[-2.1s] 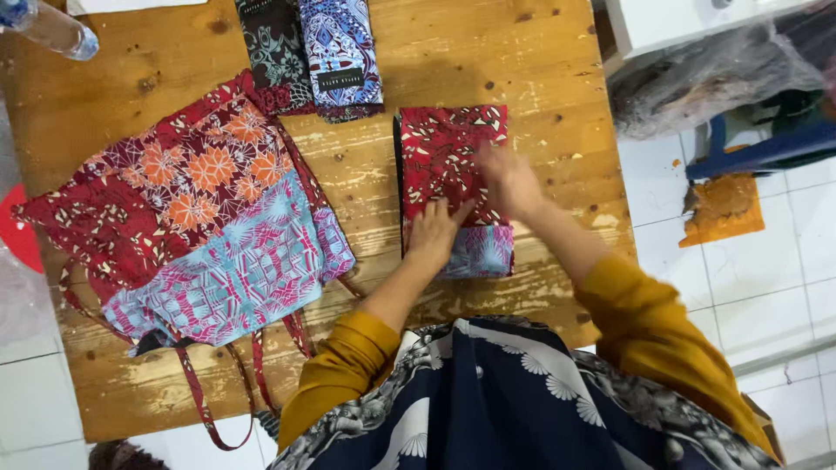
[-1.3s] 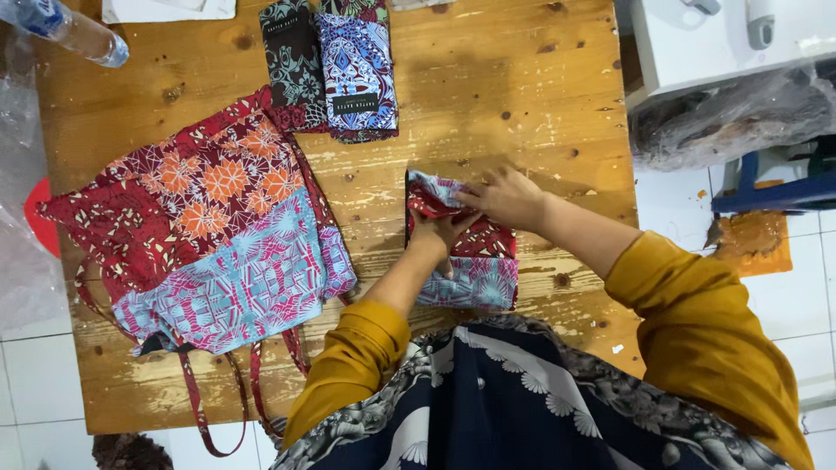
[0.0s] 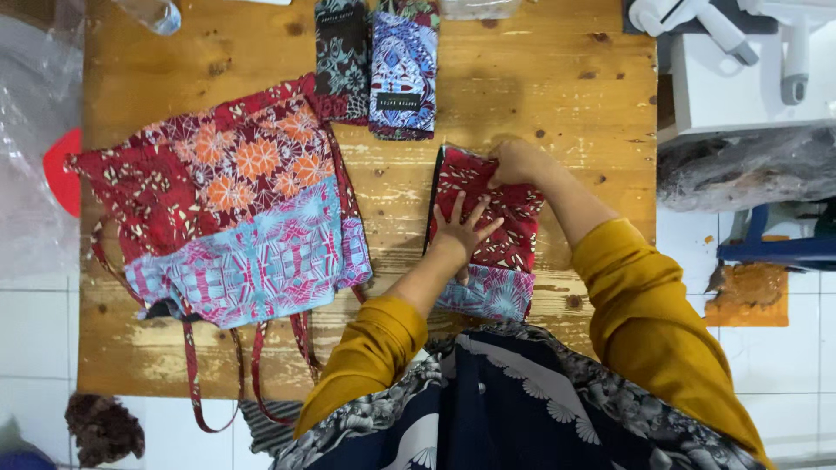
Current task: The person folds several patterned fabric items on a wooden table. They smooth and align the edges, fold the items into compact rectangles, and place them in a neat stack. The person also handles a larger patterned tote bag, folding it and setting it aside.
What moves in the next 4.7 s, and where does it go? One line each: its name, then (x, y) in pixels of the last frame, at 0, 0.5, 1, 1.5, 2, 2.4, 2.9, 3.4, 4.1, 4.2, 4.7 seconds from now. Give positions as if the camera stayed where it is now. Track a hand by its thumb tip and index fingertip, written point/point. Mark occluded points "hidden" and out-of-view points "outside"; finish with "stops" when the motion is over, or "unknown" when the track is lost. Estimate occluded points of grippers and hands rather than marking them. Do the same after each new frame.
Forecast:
folded red and light-blue patterned fabric bag: (486, 238) (481, 257) (476, 254) (476, 249) (477, 247) (476, 252) (478, 253) (461, 270) (470, 267) (466, 273) (470, 290)
left hand: (462, 287)/(504, 219) (461, 282)/(472, 234) (449, 273)/(457, 217) (457, 278)/(465, 218) (457, 272)/(470, 225) (458, 269)/(471, 224) (456, 258)/(461, 234) (431, 267)/(425, 256) (430, 281)/(403, 246) (431, 279)/(404, 243) (434, 295)/(427, 276)
right hand: (490, 185)/(484, 164) (494, 245)/(471, 221) (521, 242)/(510, 220) (531, 212)/(537, 196) (544, 226)/(525, 190) (504, 229)/(506, 200) (509, 233)/(500, 218) (498, 300)/(486, 284) (486, 316)/(496, 280) (492, 306)/(488, 280) (510, 300)/(505, 273)

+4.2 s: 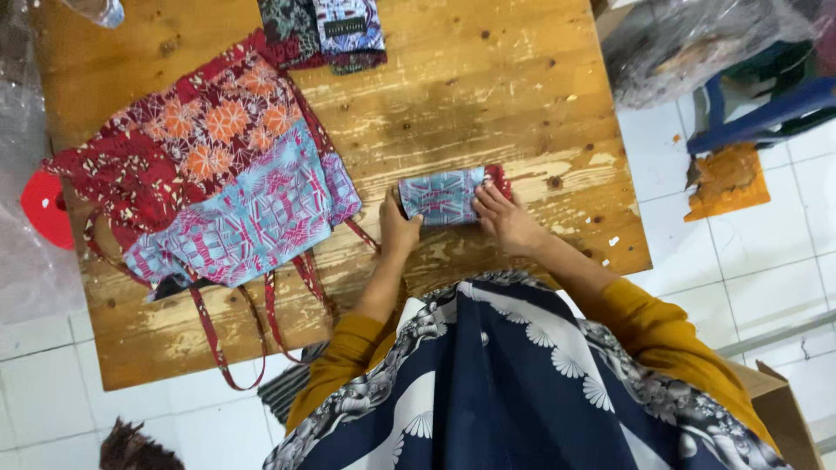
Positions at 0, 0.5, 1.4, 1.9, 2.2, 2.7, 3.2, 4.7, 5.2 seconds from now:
folded red and light-blue patterned fabric bag: (452, 196) (458, 206) (445, 208) (453, 221) (451, 226) (464, 229) (489, 261) (452, 202) (466, 201)
left hand: (421, 213)/(389, 182) (425, 220)/(415, 203) (426, 213)/(415, 174) (441, 228)/(437, 193) (451, 225)/(449, 196) (434, 224)/(431, 213) (488, 222)/(507, 181) (487, 243)/(481, 215) (470, 237)/(432, 211)
right hand: (483, 220)/(473, 195) (497, 205)/(487, 183) (485, 208)/(475, 182) (488, 193)/(469, 181) (483, 211)/(474, 204) (487, 232)/(495, 215) (485, 238)/(484, 231) (438, 177)/(421, 155) (475, 203)/(486, 174)

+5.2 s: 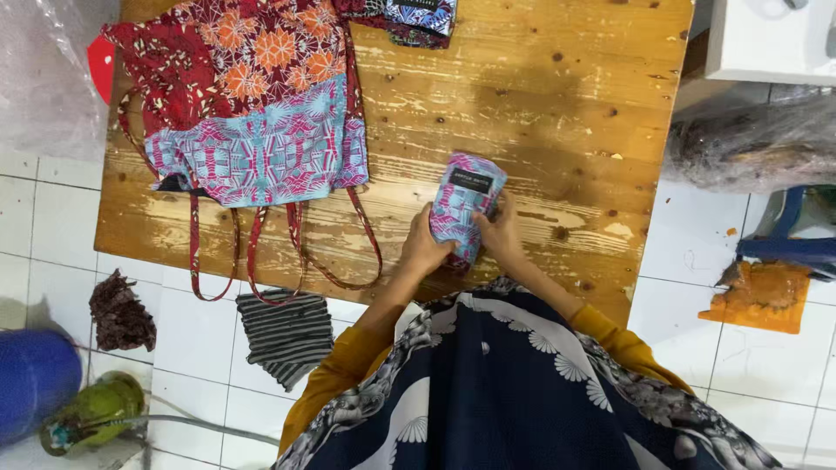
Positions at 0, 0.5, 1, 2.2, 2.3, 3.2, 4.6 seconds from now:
folded red and light-blue patterned fabric bag: (465, 209) (471, 220) (482, 104) outside outside stops
red, orange and blue patchwork tote bag: (242, 98) (242, 98) (242, 98) (242, 98) (242, 98) (242, 98) (211, 152)
left hand: (458, 244)/(432, 205) (464, 244)/(459, 212) (467, 168)/(444, 151) (512, 91)/(495, 41) (509, 93)/(496, 48) (361, 242)/(359, 221) (192, 126)/(225, 135)
right hand: (476, 213)/(499, 189) (478, 195)/(469, 198) (491, 105)/(495, 87) outside (479, 3)/outside (387, 168)/(388, 152) (267, 195)/(224, 191)

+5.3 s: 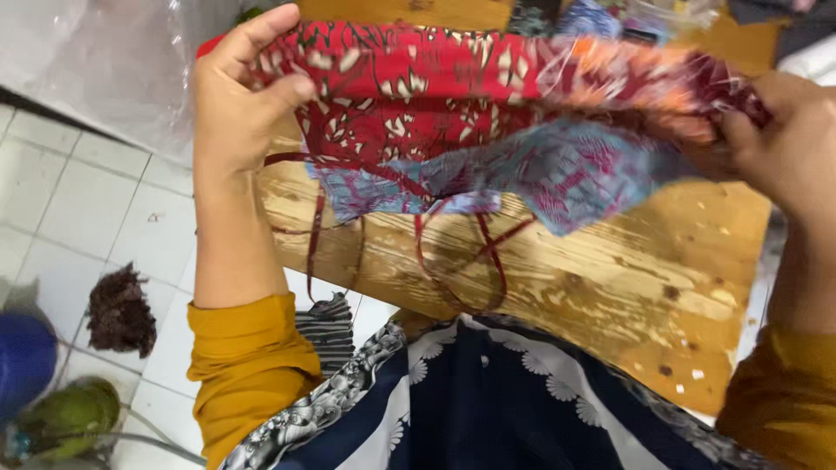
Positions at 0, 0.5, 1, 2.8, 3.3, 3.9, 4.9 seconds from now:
red, orange and blue patchwork tote bag: (490, 104) (668, 196) outside (684, 293) (756, 209) (615, 252) (575, 238)
left hand: (311, 83)/(292, 25) (425, 72)/(443, 72) (489, 57)/(488, 68) (529, 339)/(517, 327) (533, 127)/(549, 75) (434, 297)/(465, 282) (510, 94)/(501, 92)
right hand: (756, 112)/(760, 106) outside outside (789, 247)/(790, 212) outside (701, 337)/(696, 322) (697, 141)/(701, 138)

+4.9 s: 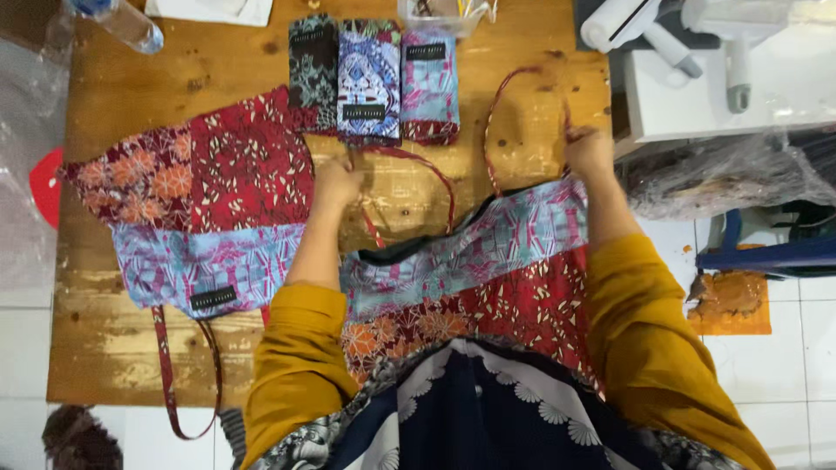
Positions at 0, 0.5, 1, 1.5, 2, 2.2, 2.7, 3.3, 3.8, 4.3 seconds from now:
red, orange and blue patchwork tote bag: (470, 287) (471, 295) (467, 282) (464, 271) (461, 279) (465, 275) (466, 284) (470, 341) (469, 319) (490, 299)
left hand: (357, 167)/(349, 166) (334, 309)/(361, 291) (348, 205)/(346, 202) (330, 201)/(322, 181) (340, 226)/(320, 204) (395, 295)/(390, 269) (366, 400)/(369, 379) (326, 402)/(330, 393) (360, 308)/(362, 295) (510, 274)/(507, 260)
right hand: (567, 143)/(570, 139) (595, 206)/(583, 205) (575, 173)/(578, 171) (531, 207)/(534, 195) (483, 274)/(477, 254) (509, 281)/(520, 254) (574, 396)/(568, 365) (645, 360)/(638, 353) (576, 273)/(577, 272) (597, 266)/(593, 263)

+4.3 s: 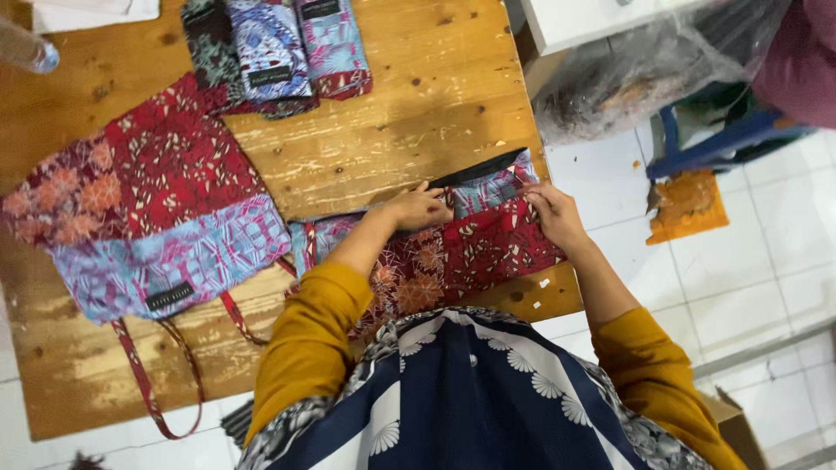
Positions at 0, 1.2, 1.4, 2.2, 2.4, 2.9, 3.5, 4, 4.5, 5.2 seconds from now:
left hand: (451, 222)/(450, 211) (442, 211)/(440, 204) (443, 213)/(440, 202) (328, 291)/(326, 285) (348, 299)/(350, 289) (324, 306)/(334, 293) (306, 267)/(318, 261) (334, 298)/(333, 285) (326, 290)/(311, 278) (357, 248)/(349, 233)
right hand: (529, 196)/(526, 194) (542, 205)/(550, 185) (475, 225)/(470, 195) (478, 219)/(475, 189) (471, 214)/(460, 194) (402, 239)/(405, 238) (343, 240)/(351, 241) (348, 236)/(352, 230) (347, 237)/(356, 221) (440, 225)/(435, 212)

